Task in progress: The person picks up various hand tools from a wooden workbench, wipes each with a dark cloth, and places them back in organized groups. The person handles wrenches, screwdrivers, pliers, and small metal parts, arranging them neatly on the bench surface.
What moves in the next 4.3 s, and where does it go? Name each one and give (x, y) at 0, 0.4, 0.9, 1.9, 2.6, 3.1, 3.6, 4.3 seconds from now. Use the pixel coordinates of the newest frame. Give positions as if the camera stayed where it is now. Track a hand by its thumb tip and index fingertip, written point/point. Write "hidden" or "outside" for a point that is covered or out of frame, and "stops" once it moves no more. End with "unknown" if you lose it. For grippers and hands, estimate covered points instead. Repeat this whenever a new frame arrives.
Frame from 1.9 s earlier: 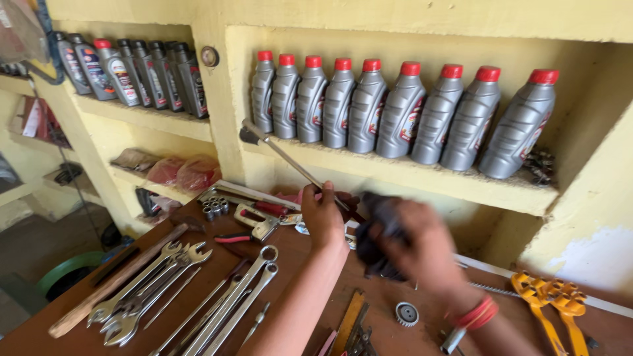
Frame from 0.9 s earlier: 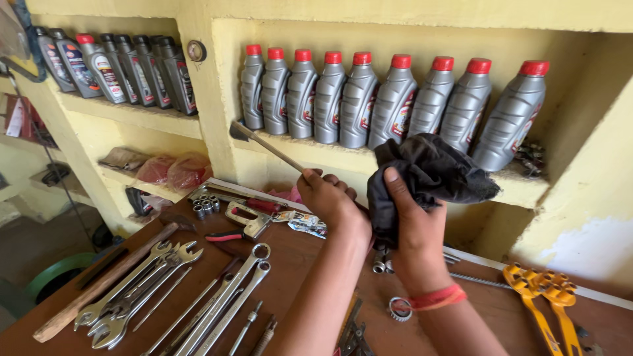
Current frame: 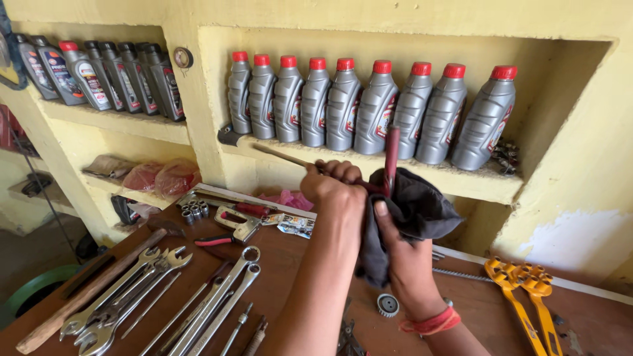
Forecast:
dark cloth: (410, 213) (411, 242) (477, 216) outside outside outside outside outside
red T-handle wrench: (326, 172) (360, 165) (401, 201) outside outside outside stops
left hand: (307, 170)/(322, 170) (349, 155)/(361, 159) (395, 184)/(406, 194) outside outside/(607, 347) outside outside/(548, 353) (453, 308)/(466, 297)
right hand: (381, 213)/(383, 198) (398, 211)/(380, 210) (474, 202)/(469, 193) outside outside outside outside (536, 339)/(551, 342)

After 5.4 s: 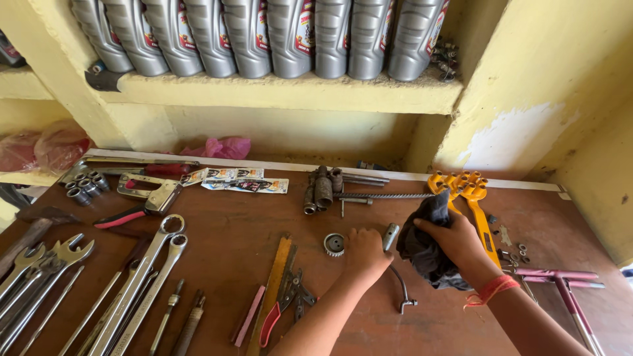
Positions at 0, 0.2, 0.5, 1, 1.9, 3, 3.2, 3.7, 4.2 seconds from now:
dark cloth: (428, 245) (429, 242) (425, 217) (345, 194) (312, 204) (296, 226) (305, 219) (333, 247) (416, 249)
tubular socket wrench with bent rod: (387, 243) (385, 236) (366, 218) (329, 237) (252, 185) (240, 216) (238, 225) (225, 222) (349, 234)
left hand: (390, 255)/(376, 246) (389, 251)/(371, 242) (373, 225)/(368, 226) (343, 225)/(341, 212) (286, 180)/(294, 178) (232, 191)/(244, 191) (238, 191)/(246, 199) (248, 168)/(265, 200) (355, 206)/(361, 222)
right hand: (418, 221)/(426, 219) (422, 216)/(425, 215) (434, 182)/(426, 185) (338, 173)/(348, 178) (300, 185)/(300, 172) (270, 221)/(271, 202) (293, 201)/(291, 187) (309, 227)/(310, 218) (414, 207)/(407, 213)

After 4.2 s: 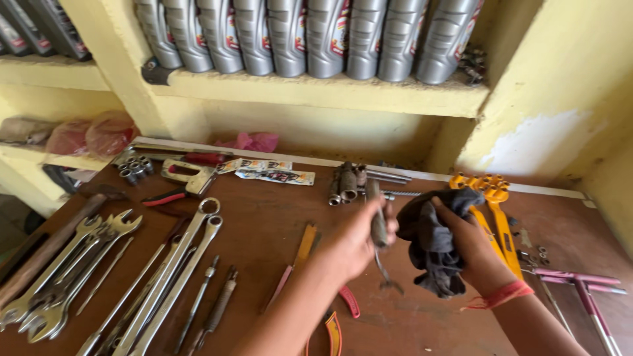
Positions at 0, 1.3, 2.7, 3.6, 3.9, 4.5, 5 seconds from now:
dark cloth: (436, 240) (462, 263) (441, 251) (380, 248) (376, 230) (362, 246) (358, 256)
tubular socket wrench with bent rod: (377, 216) (417, 293) (421, 301) stops
small round metal gear: (353, 232) (353, 232) (365, 239) (353, 238) (339, 216) (344, 210) (342, 219)
left hand: (379, 196)/(385, 212) (426, 289)/(389, 271) (373, 253)/(359, 233) (359, 252)/(351, 228) (352, 233)/(341, 208) (348, 231)/(340, 198) (349, 240)/(345, 210)
right hand: (435, 200)/(428, 207) (442, 238)/(449, 245) (435, 213)/(439, 223) (366, 220)/(367, 213) (381, 191)/(366, 195) (352, 191)/(336, 197) (347, 213)/(337, 212)

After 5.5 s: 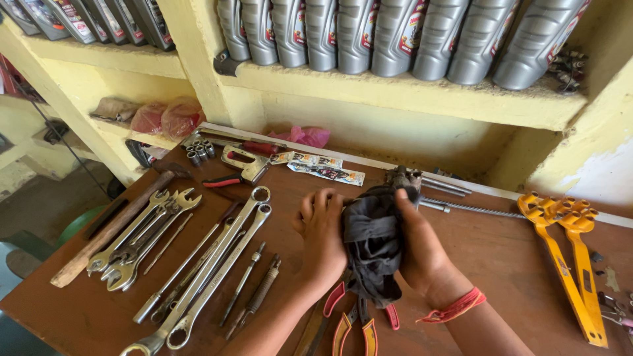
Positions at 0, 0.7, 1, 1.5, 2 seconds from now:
dark cloth: (374, 242) (543, 273) (591, 292) (584, 301) (526, 281)
small round metal gear: (416, 244) (442, 267) (497, 306) (498, 305) (500, 316)
left hand: (350, 225)/(343, 199) (444, 290)/(440, 254) (494, 325)/(496, 292) (496, 323)/(496, 294) (485, 307)/(475, 269)
right hand: (400, 195)/(370, 209) (540, 228)/(519, 243) (613, 240)/(586, 251) (603, 251)/(573, 266) (523, 235)/(516, 241)

